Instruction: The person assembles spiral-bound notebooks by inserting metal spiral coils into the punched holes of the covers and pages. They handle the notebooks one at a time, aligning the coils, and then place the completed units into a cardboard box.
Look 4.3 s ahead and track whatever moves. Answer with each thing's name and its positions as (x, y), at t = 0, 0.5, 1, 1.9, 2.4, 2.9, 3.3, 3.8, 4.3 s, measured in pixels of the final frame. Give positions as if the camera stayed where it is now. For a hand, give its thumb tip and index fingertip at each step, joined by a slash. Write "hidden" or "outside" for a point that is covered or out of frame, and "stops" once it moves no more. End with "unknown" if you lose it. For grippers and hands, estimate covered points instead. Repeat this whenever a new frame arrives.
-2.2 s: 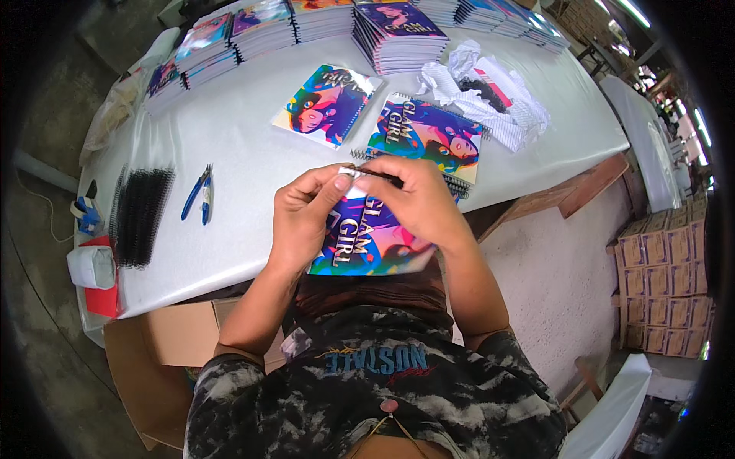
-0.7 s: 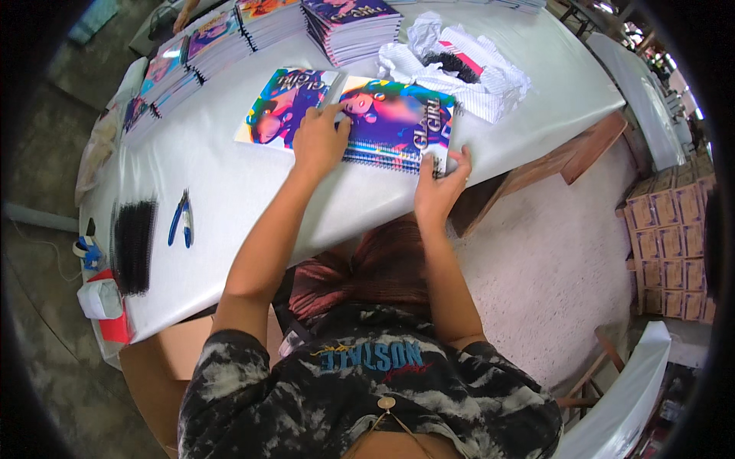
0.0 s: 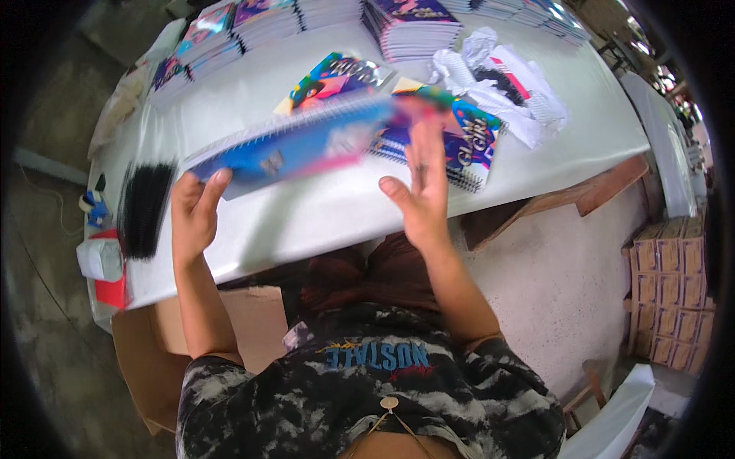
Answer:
Glam Girl notebook: (310, 140) (313, 201) (313, 202) (327, 192) (353, 168) (353, 168) (353, 172) (349, 180) (347, 187)
black spiral coil: hidden hidden hidden (124, 209) (235, 192) (240, 189) (220, 156) (225, 146) (230, 154)
left hand: (226, 174)/(231, 169) (257, 213)/(259, 193) (155, 221)/(145, 226) (127, 211)/(134, 201) (245, 154)/(264, 165) (261, 141)/(266, 167) (264, 148)/(263, 128) (265, 153)/(273, 123) (269, 162)/(270, 145)
right hand: (380, 178)/(431, 122) (351, 199)/(341, 178) (352, 202)/(339, 185) (371, 195)/(357, 174) (395, 174)/(392, 148) (395, 175)/(388, 153) (394, 177)/(388, 156) (388, 190)/(376, 170) (388, 199)/(376, 178)

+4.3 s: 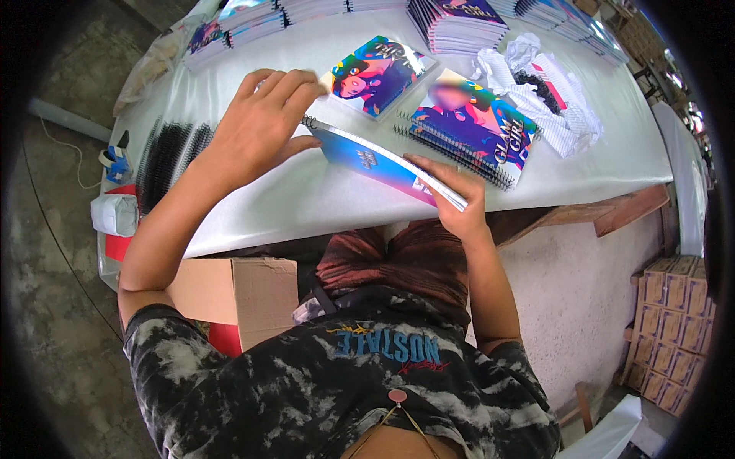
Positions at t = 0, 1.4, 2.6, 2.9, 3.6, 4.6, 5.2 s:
Glam Girl notebook: (382, 164) (361, 182) (357, 193) (349, 187) (330, 179) (337, 161) (397, 207)
black spiral coil: (270, 115) (272, 133) (291, 137) (300, 139) (304, 152) (339, 147) (414, 146)
left hand: (310, 128)/(313, 111) (341, 210)/(296, 131) (378, 217)/(334, 138) (379, 232)/(345, 141) (380, 272)/(371, 200) (394, 247)/(380, 158) (356, 147)/(366, 136)
right hand: (422, 181)/(414, 159) (398, 203)/(390, 181) (388, 207)/(383, 184) (385, 202)/(379, 177) (385, 204)/(369, 176) (376, 194)/(367, 158) (395, 162)/(398, 145)

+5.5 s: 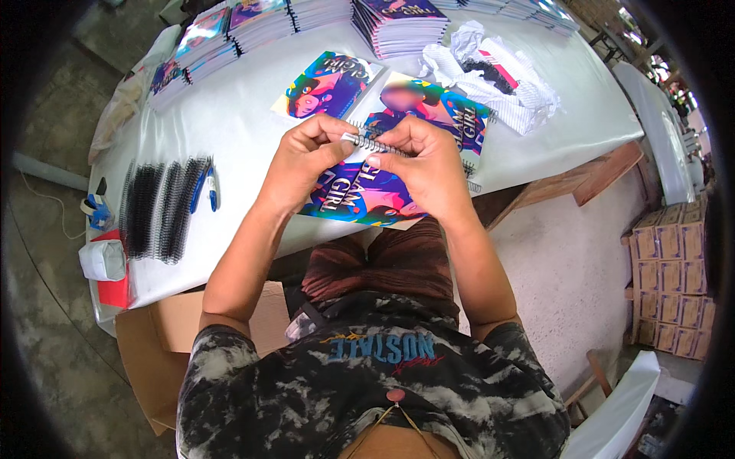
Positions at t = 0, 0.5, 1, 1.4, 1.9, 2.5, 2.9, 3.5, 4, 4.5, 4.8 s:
Glam Girl notebook: (373, 186) (449, 91) (434, 117) stops
Glam Girl notebook: (327, 86) (327, 86) (327, 86) (338, 79) (307, 174) (303, 177) (328, 162) (354, 161) stops
black spiral coil: (408, 155) (473, 50) (445, 87) (450, 89) hidden hidden hidden hidden hidden hidden hidden
black spiral coil: hidden hidden hidden hidden hidden (160, 214) (189, 146) (279, 170) (251, 153) (244, 169) (248, 169)
left hand: (350, 146)/(351, 138) (393, 63)/(379, 49) (382, 110)/(380, 112) (344, 111)/(349, 88) (238, 189)/(248, 179) (163, 220)/(153, 217) (164, 169)/(175, 149) (294, 184)/(297, 166) (272, 160)/(261, 156) (267, 135)/(276, 146) (272, 134)/(276, 149)
right hand: (370, 160)/(378, 146) (514, 115)/(527, 99) (476, 149)/(486, 140) (482, 155)/(499, 145) (370, 173)/(367, 139) (359, 171)/(351, 152) (381, 164)/(373, 142) (403, 166)/(399, 143) (408, 166)/(405, 143) (409, 171)/(404, 148) (409, 172)/(402, 152)

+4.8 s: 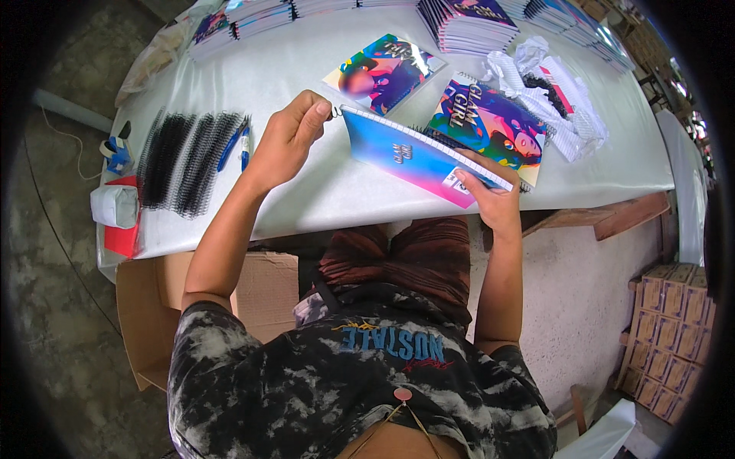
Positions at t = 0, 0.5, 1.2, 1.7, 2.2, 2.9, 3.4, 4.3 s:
Glam Girl notebook: (417, 157) (416, 163) (410, 158) (403, 165) (393, 171) (362, 193) (357, 194) (363, 199)
black spiral coil: (293, 138) (286, 115) (265, 116) (276, 119) (301, 114) (266, 134) (262, 140) (282, 146)
left hand: (327, 106)/(326, 123) (336, 117)/(333, 111) (326, 97)/(333, 101) (318, 127)/(327, 103) (354, 200)/(340, 118) (338, 224)/(292, 154) (340, 222)/(290, 148) (351, 254)/(335, 183)
right hand: (459, 174)/(456, 153) (458, 176)/(454, 155) (453, 170)/(450, 152) (447, 183)/(440, 159) (431, 194)/(431, 168) (404, 205)/(405, 180) (397, 212)/(397, 188) (393, 215)/(393, 192)

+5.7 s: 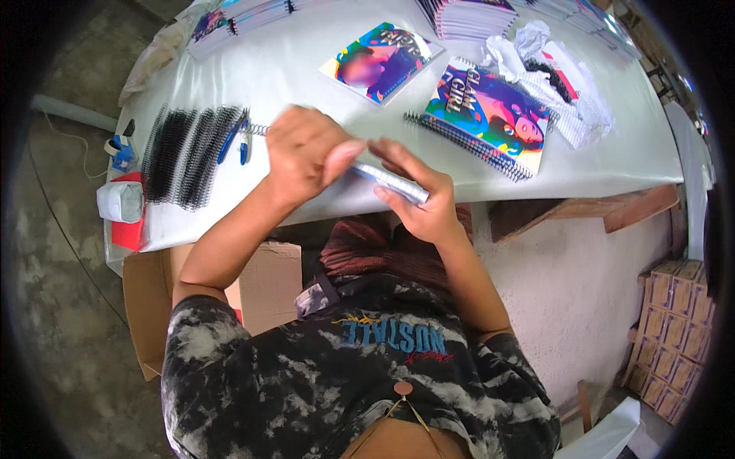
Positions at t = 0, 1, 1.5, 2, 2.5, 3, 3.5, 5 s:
Glam Girl notebook: (356, 174) (333, 170) (330, 174) (322, 158) (405, 223) (404, 205) (499, 105) (477, 104)
black spiral coil: (310, 147) (307, 140) (308, 147) (323, 135) (429, 167) (441, 183) (515, 172) (457, 135)
left hand: (369, 179)/(347, 140) (374, 220)/(342, 139) (390, 240)/(390, 180) (390, 246)/(368, 163) (371, 160)/(385, 154) (401, 171)/(408, 160) (431, 86)/(411, 57) (373, 92)/(370, 72)
right hand: (385, 180)/(383, 147) (373, 194)/(360, 158) (362, 202)/(355, 156) (365, 195)/(360, 150) (394, 166)/(397, 156) (415, 184)/(424, 174) (574, 155)/(590, 148) unknown

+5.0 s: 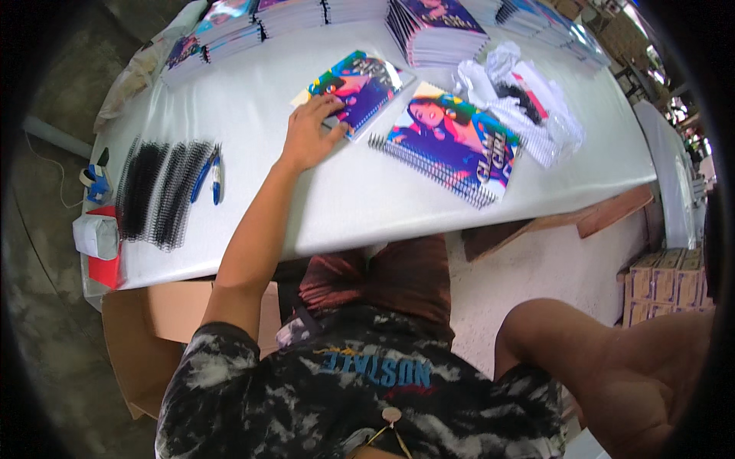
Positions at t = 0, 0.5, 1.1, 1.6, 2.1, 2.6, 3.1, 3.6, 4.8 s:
Glam Girl notebook: (354, 92) (352, 97) (279, 110) (281, 225) (305, 199) (354, 185) (355, 188) (356, 198) (346, 219)
black spiral coil: hidden hidden hidden hidden (160, 196) (225, 166) (249, 171) (244, 152) (231, 152)
left hand: (342, 126)/(338, 105) (337, 152)/(343, 119) (237, 120)/(239, 107) (273, 211)/(270, 188) (163, 208)/(158, 205) (200, 148)/(216, 140) (279, 139)/(280, 156) (282, 160)/(285, 145) (272, 179)/(281, 152)

